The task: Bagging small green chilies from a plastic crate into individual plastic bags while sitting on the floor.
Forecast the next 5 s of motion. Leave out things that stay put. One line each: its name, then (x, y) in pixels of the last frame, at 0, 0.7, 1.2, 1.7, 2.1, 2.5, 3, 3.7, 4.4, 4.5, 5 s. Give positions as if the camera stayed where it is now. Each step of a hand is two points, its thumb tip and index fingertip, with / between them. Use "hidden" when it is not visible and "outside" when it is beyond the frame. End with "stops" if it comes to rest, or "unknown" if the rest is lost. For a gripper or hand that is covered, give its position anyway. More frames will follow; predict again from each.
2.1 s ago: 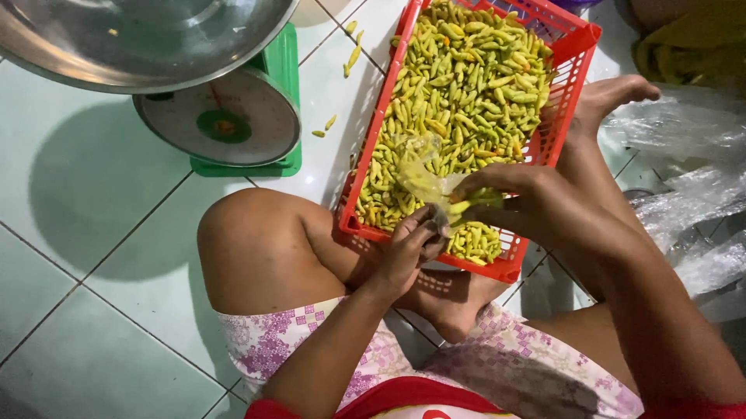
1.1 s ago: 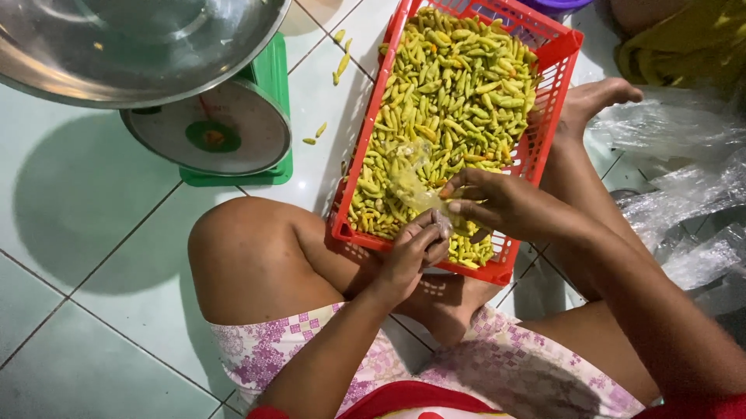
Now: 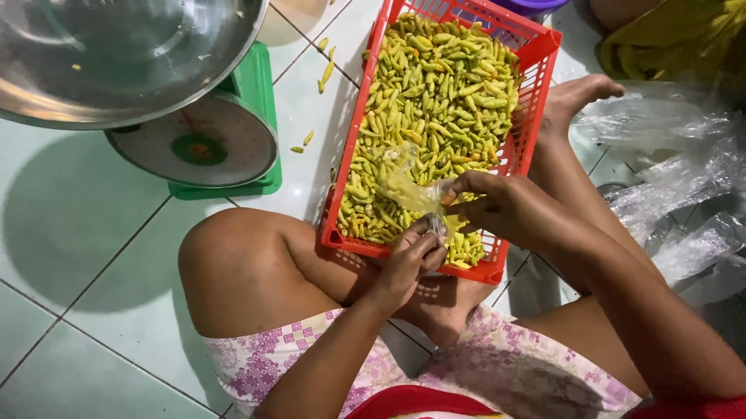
small clear plastic bag: (411, 186) (428, 199) (440, 202) (438, 197) (435, 197) (426, 192) (438, 196) (438, 193) (436, 197) stops
handful of green chilies: hidden hidden hidden hidden (513, 217) (471, 214) hidden hidden hidden hidden hidden
handful of green chilies: hidden hidden hidden hidden hidden hidden hidden hidden (492, 213) (473, 212) hidden
left hand: (439, 234)/(438, 238) (452, 241)/(448, 247) (447, 250)/(457, 243) (447, 246)/(455, 239) (448, 244)/(457, 239) (453, 238)/(455, 250) (446, 235)/(445, 245) (431, 237)/(440, 232) (451, 245)/(450, 254) stops
right hand: (468, 219)/(451, 205) (468, 212)/(457, 185) (490, 189)/(486, 162) (476, 240)/(464, 220) (490, 236)/(484, 210) (475, 226)/(468, 210) (494, 203)/(477, 195) (463, 219)/(449, 232) (474, 230)/(470, 209) (466, 227)/(461, 208) (476, 238)/(461, 210)

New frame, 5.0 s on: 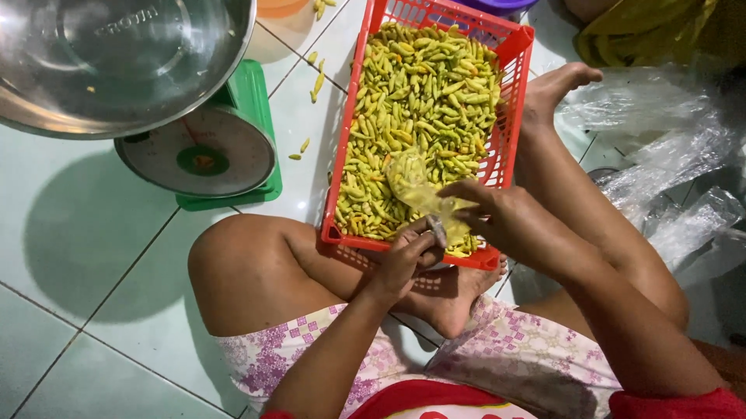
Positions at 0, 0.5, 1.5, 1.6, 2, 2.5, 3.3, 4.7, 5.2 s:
small clear plastic bag: (420, 192) (434, 204) (501, 203) (492, 198) (442, 255) (502, 248) (481, 318) (580, 389) (508, 318)
left hand: (440, 238)/(441, 243) (444, 248)/(455, 246) (399, 227)/(403, 188) (399, 230)/(403, 190) (459, 264)/(448, 204) (456, 279)/(464, 261) (475, 348)/(482, 348) outside (491, 362)/(497, 363)
right hand: (462, 226)/(446, 201) (461, 189)/(458, 176) (530, 198)/(522, 180) (540, 197)/(541, 178) (463, 285)/(456, 259) (587, 238)/(595, 222) (540, 353)/(528, 380) (542, 359)/(530, 360) (535, 346)/(522, 344)

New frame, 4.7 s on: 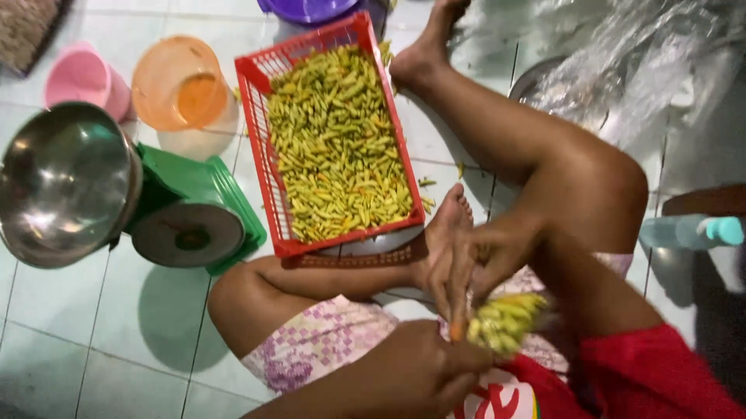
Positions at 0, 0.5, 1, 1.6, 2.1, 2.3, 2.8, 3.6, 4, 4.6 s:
small clear plastic bag: (504, 322) (429, 283) (418, 282) (425, 280) (441, 299) (447, 295) (456, 303) (435, 275) (423, 277) (434, 286)
left hand: (470, 387)/(487, 381) (426, 328)/(436, 327) (421, 307)/(438, 313) (431, 314)/(445, 292) (448, 320)/(461, 318) (451, 320)/(468, 311) (456, 335)/(470, 338) (437, 318)/(445, 312) (421, 312)/(431, 309) (418, 315)/(424, 318)
right hand: (480, 307)/(460, 313) (453, 299)/(441, 302) (439, 318)/(434, 297) (446, 303)/(454, 280) (471, 326)/(450, 296) (480, 313)/(462, 284) (493, 333)/(486, 306) (450, 306)/(458, 278) (443, 315)/(431, 271) (442, 335)/(431, 306)

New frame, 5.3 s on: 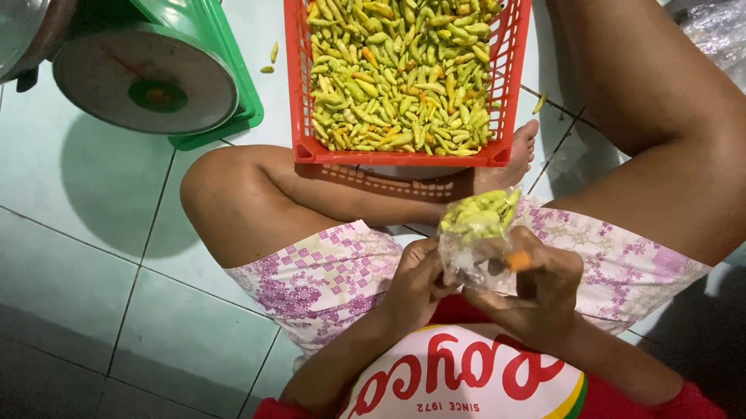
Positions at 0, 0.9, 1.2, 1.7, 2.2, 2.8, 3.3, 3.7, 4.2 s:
small clear plastic bag: (479, 233) (467, 231) (466, 230) (461, 222) (482, 227) (500, 165) hidden hidden hidden
left hand: (449, 254)/(458, 266) (456, 269)/(465, 256) (436, 253)/(451, 248) (443, 257)/(447, 266) (451, 258)/(470, 257) (415, 235)/(439, 200) (399, 212)/(413, 210) (405, 203)/(417, 201) (407, 204)/(422, 206)
right hand: (467, 291)/(491, 263) (484, 297)/(499, 255) (474, 293)/(490, 283) (469, 288)/(496, 257) (490, 293)/(540, 308) (552, 173)/(603, 159) unknown

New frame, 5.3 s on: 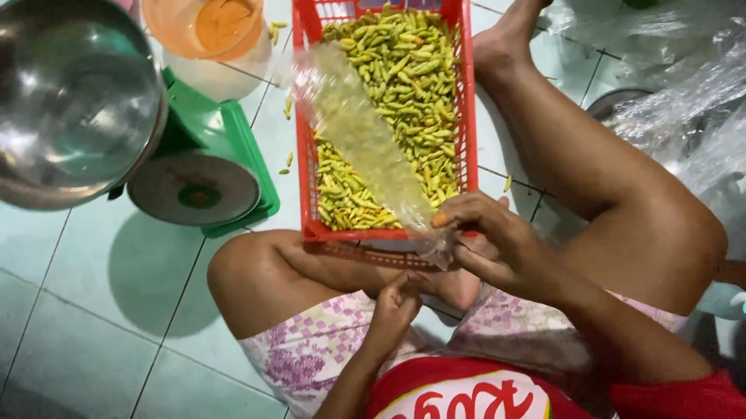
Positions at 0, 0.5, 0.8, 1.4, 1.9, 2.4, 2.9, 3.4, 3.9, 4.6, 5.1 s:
small clear plastic bag: (364, 145) (363, 204) (367, 209) (338, 203) (352, 220) (374, 240) (369, 228) (379, 217) (352, 248) (334, 240) (329, 230)
left hand: (417, 297)/(429, 286) (389, 291)/(390, 271) (371, 285)/(379, 271) (385, 291)/(384, 276) (359, 284)/(363, 292) (366, 289)/(367, 302) (370, 293)/(368, 268) (367, 283)/(374, 287) (366, 297)/(369, 306) (368, 290)/(368, 302) (341, 290)/(350, 287)
right hand: (459, 253)/(443, 223) (402, 261)/(395, 242) (390, 274)/(377, 257) (371, 282)/(362, 277) (376, 269)/(371, 258) (392, 273)/(382, 240) (385, 256)/(383, 241) (383, 267)/(382, 262) (385, 235)/(386, 248) (382, 290)/(362, 263) (337, 144)/(322, 127)

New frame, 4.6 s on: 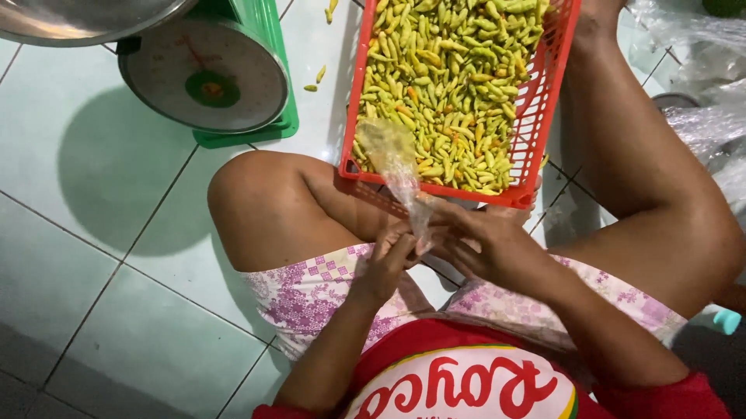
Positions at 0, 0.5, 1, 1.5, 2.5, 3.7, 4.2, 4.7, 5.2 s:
small clear plastic bag: (396, 175) (385, 162) (390, 160) (417, 133) (414, 112) (410, 98) (420, 119) (434, 129) (425, 126)
handful of green chilies: hidden hidden hidden (515, 89) (468, 124) hidden hidden hidden hidden
handful of green chilies: hidden hidden hidden hidden hidden hidden hidden (525, 105) (477, 124)
left hand: (418, 238)/(419, 250) (383, 232)/(397, 230) (393, 223)/(402, 226) (430, 184)/(429, 198) (446, 164)/(451, 170) (411, 142)/(418, 147) (412, 140)/(417, 147) (427, 151)/(429, 162) (438, 153)/(443, 162)
right hand: (443, 241)/(428, 207) (406, 66)/(396, 40) (397, 135)/(387, 101) (499, 111)/(488, 86) (473, 142)/(455, 132) (465, 69)/(449, 53) (435, 156)/(436, 136) (499, 126)/(511, 69) (471, 148)/(452, 115)

